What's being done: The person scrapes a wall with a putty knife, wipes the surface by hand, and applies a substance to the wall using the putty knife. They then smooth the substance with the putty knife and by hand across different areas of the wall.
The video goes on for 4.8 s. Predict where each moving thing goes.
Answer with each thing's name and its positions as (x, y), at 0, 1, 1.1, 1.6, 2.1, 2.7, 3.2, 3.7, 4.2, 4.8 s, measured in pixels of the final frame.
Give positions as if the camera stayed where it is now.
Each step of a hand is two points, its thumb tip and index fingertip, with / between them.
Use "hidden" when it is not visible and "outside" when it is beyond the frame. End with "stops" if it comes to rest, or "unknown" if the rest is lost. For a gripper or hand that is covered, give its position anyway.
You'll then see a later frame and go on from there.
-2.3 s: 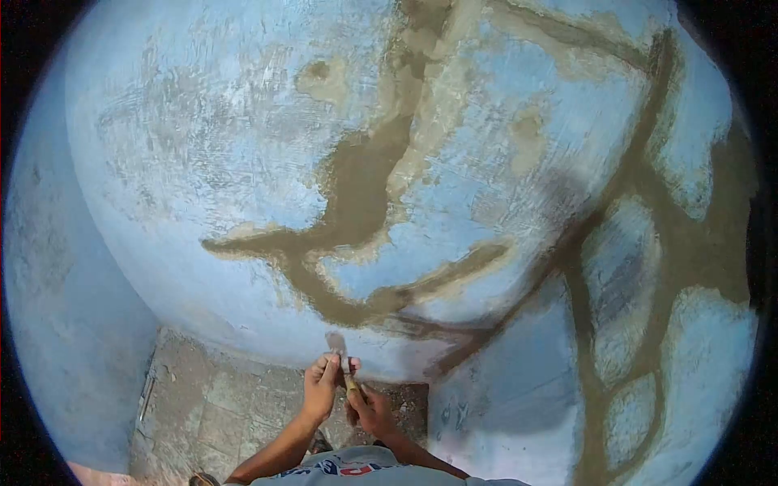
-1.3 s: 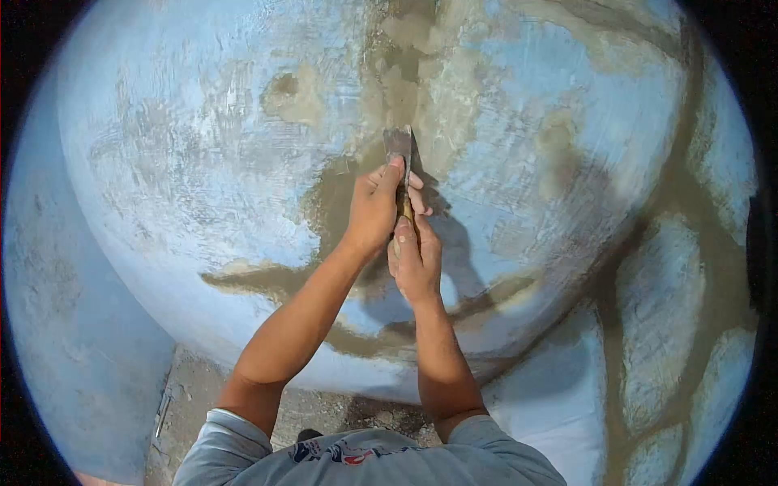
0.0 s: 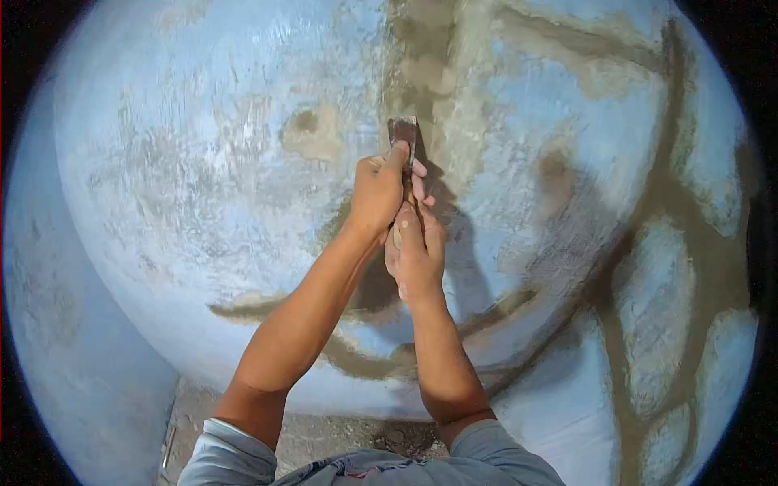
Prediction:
metal putty knife with yellowish handle: (406, 170) (376, 383) (380, 405) (560, 316) (649, 145) (658, 150) (667, 116) (665, 157) (669, 145) (666, 162)
left hand: (406, 142)/(420, 171) (375, 377)/(372, 383) (382, 401)/(381, 409) (432, 264)/(450, 254) (480, 109)/(489, 71) (475, 109)/(488, 73) (475, 108)/(487, 70) (471, 109)/(484, 74) (464, 106)/(480, 74) unknown
right hand: (407, 204)/(388, 202) (366, 405)/(386, 381) (369, 427)/(386, 403) (552, 339)/(562, 321) (650, 163)/(652, 136) (659, 158)/(661, 138) (670, 134)/(668, 112) (668, 163)/(661, 147) (672, 148)/(665, 133) (672, 170)/(662, 157)

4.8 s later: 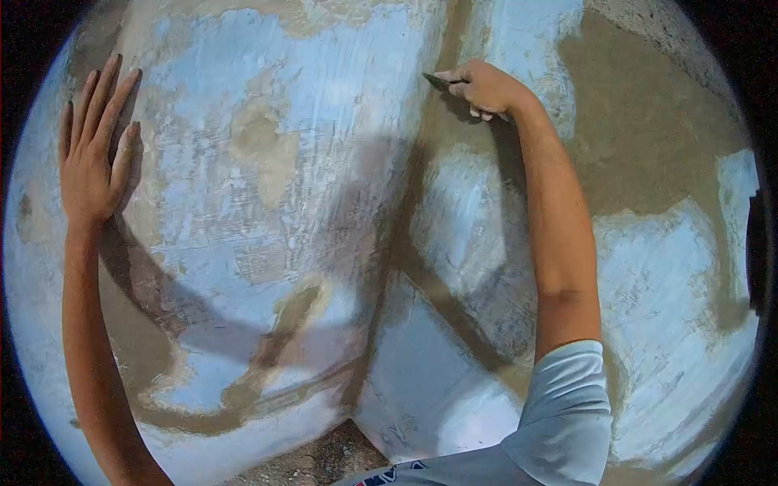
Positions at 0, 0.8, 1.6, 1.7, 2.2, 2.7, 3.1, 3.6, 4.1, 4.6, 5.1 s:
metal putty knife with yellowish handle: (444, 83) (464, 30) (458, 14) (455, 31) (447, 88) (453, 40) (441, 82) (424, 148) (430, 151) (430, 129) (416, 171)
right hand: (453, 88)/(438, 79) (466, 37)/(458, 24) (466, 17)/(462, 5) (460, 36)/(456, 23) (454, 90)/(442, 79) (456, 47)/(453, 39) (444, 89)/(436, 71) (431, 155)/(421, 136) (437, 162)/(425, 139) (436, 134)/(426, 115) (425, 189)/(415, 166)

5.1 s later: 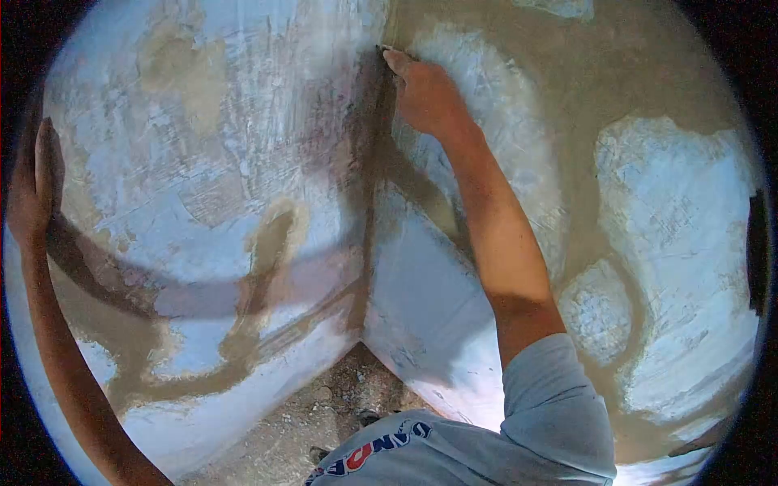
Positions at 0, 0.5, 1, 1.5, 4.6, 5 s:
metal putty knife with yellowish handle: (389, 60) (381, 114) (377, 345) hidden (344, 12) outside
right hand: (402, 79)/(387, 54) (394, 142)/(380, 111) (382, 355)/(378, 347) (401, 403)/(399, 397) (363, 69)/(367, 34) outside

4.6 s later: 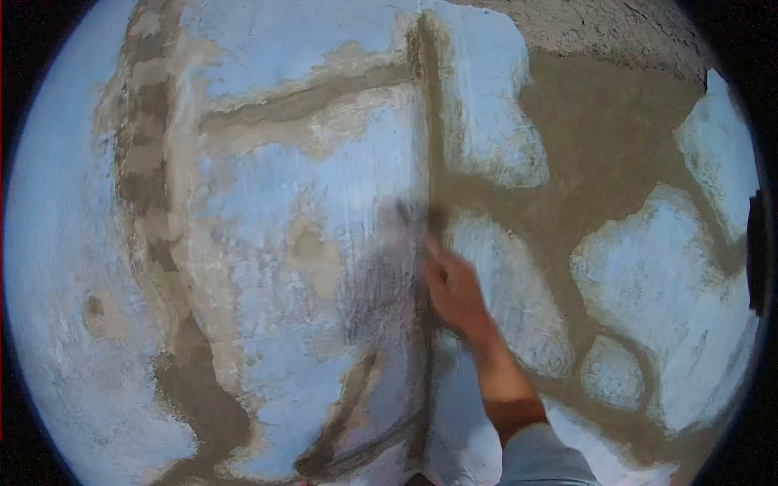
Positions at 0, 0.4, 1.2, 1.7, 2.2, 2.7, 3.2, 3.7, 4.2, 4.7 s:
metal putty knife with yellowish handle: (413, 227) (425, 113) (418, 69) (411, 47) (410, 42) (409, 45) (406, 62) (386, 164) (328, 470) outside
left hand: outside (321, 455)/(327, 454) (327, 468)/(332, 469) (314, 458)/(317, 456) (310, 459)/(315, 458) (310, 457)/(315, 457) (331, 461)/(337, 463) (370, 465)/(373, 464) outside outside
right hand: (429, 264)/(427, 240) (439, 133)/(431, 117) (432, 85)/(425, 78) (422, 62)/(419, 58) (416, 58)/(421, 56) (419, 56)/(421, 54) (417, 77)/(412, 69) (398, 188)/(392, 165) (342, 473)/(324, 460) outside

